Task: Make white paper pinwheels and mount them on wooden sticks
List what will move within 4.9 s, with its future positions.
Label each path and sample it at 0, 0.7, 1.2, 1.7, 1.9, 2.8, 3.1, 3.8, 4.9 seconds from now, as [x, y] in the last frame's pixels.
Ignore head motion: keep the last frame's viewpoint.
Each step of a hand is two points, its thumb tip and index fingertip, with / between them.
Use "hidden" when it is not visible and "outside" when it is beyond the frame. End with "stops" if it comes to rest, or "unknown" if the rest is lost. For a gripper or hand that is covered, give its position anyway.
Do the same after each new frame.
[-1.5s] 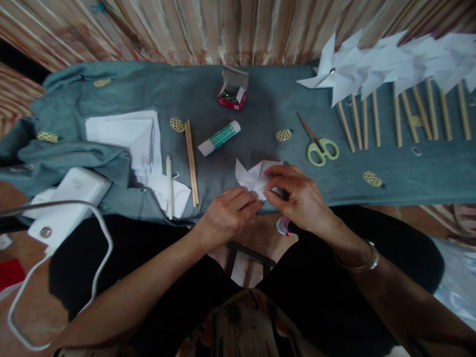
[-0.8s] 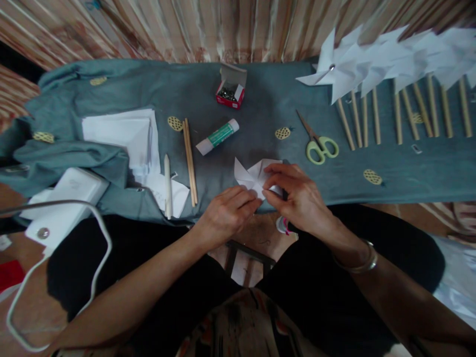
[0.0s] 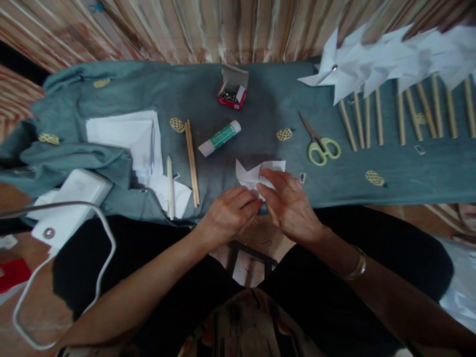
left hand: [259, 212]/[262, 206] [241, 190]/[246, 188] [257, 207]/[258, 201] [255, 206]/[255, 204] [255, 209]/[253, 208] [258, 212]/[265, 206] stops
right hand: [265, 197]/[254, 190] [286, 182]/[279, 182] [283, 190]/[275, 188] [281, 196]/[274, 193] [274, 197]/[269, 196] [271, 189]/[269, 192] [271, 188]/[269, 192] [271, 189]/[268, 193] [269, 192]/[255, 186]

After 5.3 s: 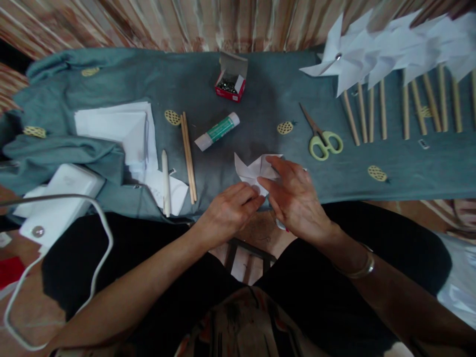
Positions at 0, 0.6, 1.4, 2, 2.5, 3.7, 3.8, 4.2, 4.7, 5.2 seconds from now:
white paper pinwheel: [257, 176] [260, 174] [260, 175] [257, 186] [238, 173] [241, 146] [239, 145] [228, 148] [223, 149] [228, 145]
left hand: [258, 207]/[265, 203] [258, 208]/[262, 201] [259, 207]/[263, 199] [247, 210]/[201, 164] [254, 182]/[238, 166] [251, 153]/[239, 143] [248, 152]/[237, 142] [238, 158]/[231, 148] [227, 160]/[221, 153] [234, 159]/[230, 150]
right hand: [267, 191]/[253, 184] [283, 189]/[260, 176] [280, 184]/[269, 161] [277, 182]/[276, 152] [261, 175]/[261, 130] [251, 147]/[258, 112] [247, 148]/[254, 111] [229, 154]/[237, 126] [227, 150]/[235, 121] [232, 147]/[243, 118]

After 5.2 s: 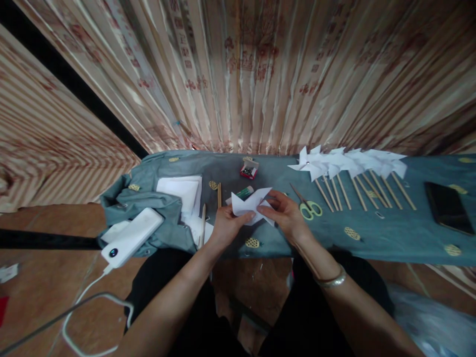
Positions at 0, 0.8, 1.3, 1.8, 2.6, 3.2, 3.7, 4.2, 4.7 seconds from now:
white paper pinwheel: [253, 206] [249, 207] [204, 173] [195, 170] [197, 169] [199, 169] [199, 170] [203, 170] [220, 180]
left hand: [256, 214]/[252, 208] [251, 211]/[248, 209] [208, 174]/[204, 172] [196, 169]/[194, 168] [198, 170]/[198, 168] [200, 170]/[199, 169] [200, 170]/[200, 170] [204, 171]/[203, 170] [222, 180]/[218, 177]
right hand: [257, 208]/[260, 194] [251, 209]/[255, 198] [268, 190]/[266, 190] [248, 170]/[247, 172] [246, 171]/[244, 172] [247, 169]/[244, 172] [248, 168]/[247, 171] [252, 171]/[250, 171] [265, 205]/[262, 206]

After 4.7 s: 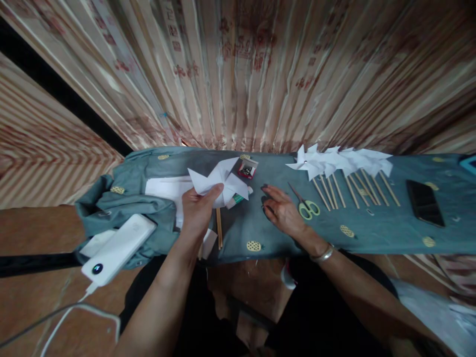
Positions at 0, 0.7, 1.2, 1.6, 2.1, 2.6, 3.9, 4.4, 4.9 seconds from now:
white paper pinwheel: [222, 183] [232, 191] [238, 193] [241, 193] [250, 200] [250, 200] [259, 205] [249, 196] [245, 195]
small metal thumbtack: [263, 205] [262, 210] hidden hidden hidden hidden hidden [272, 209] [271, 207]
left hand: [224, 184]/[219, 181] [236, 192]/[231, 190] [241, 195]/[236, 194] [244, 194]/[239, 193] [253, 201]/[248, 201] [252, 200]/[247, 200] [263, 210]/[259, 207] [252, 203]/[247, 201] [248, 200]/[243, 198]
right hand: [266, 206]/[262, 208] [265, 210]/[262, 212] [265, 212]/[261, 214] [267, 204]/[267, 204] [276, 203]/[277, 199] [274, 205]/[269, 204] [263, 212]/[263, 196] [285, 193]/[283, 191] [275, 208]/[270, 208]

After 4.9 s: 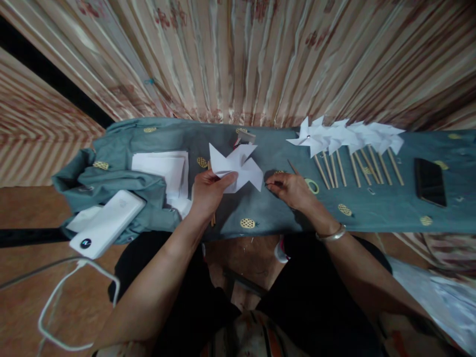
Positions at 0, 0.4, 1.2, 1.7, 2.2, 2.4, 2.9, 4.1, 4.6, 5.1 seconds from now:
white paper pinwheel: [237, 169] [237, 170] [248, 181] stops
small metal thumbtack: [266, 184] [262, 185] [250, 186] [250, 186] [250, 186] [250, 186] [251, 186] hidden hidden hidden
left hand: [239, 174]/[234, 172] [240, 174]/[236, 174] [252, 186]/[249, 183] [253, 187]/[250, 184] [252, 187]/[249, 183] [252, 187]/[250, 183] [255, 188]/[252, 182] [256, 188]/[251, 182] [255, 187]/[251, 182] [253, 185]/[248, 180]
right hand: [270, 186]/[265, 186] [267, 185]/[264, 189] [256, 188]/[253, 187] [255, 188]/[253, 186] [254, 188]/[253, 187] [254, 188]/[253, 187] [255, 188]/[254, 187] [255, 187]/[263, 157] [254, 186]/[262, 159] [253, 183]/[261, 158]

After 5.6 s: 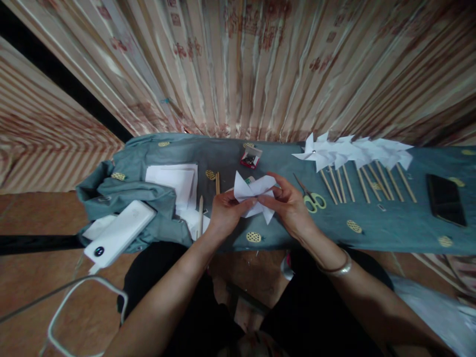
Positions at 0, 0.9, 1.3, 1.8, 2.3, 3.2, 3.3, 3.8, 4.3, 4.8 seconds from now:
white paper pinwheel: [255, 196] [255, 198] [255, 198] [256, 197] [256, 197] [270, 192] [275, 193] [293, 197] [297, 197] [294, 230]
wooden stick: [217, 184] [217, 184] [217, 184] [217, 184] [217, 184] [217, 184] [217, 184] [218, 210] [213, 201] [267, 208]
left hand: [259, 200]/[255, 195] [259, 201]/[255, 197] [257, 202]/[255, 198] [258, 203]/[254, 195] [259, 204]/[255, 195] [224, 179]/[226, 175] [221, 182]/[220, 176] [218, 190]/[220, 182] [217, 189]/[218, 181] [268, 212]/[271, 211]
right hand: [259, 198]/[266, 175] [258, 200]/[263, 179] [259, 200]/[263, 181] [258, 200]/[262, 180] [257, 201]/[261, 184] [274, 195]/[277, 186] [279, 195]/[282, 186] [297, 200]/[300, 190] [303, 200]/[305, 185] [299, 237]/[309, 204]

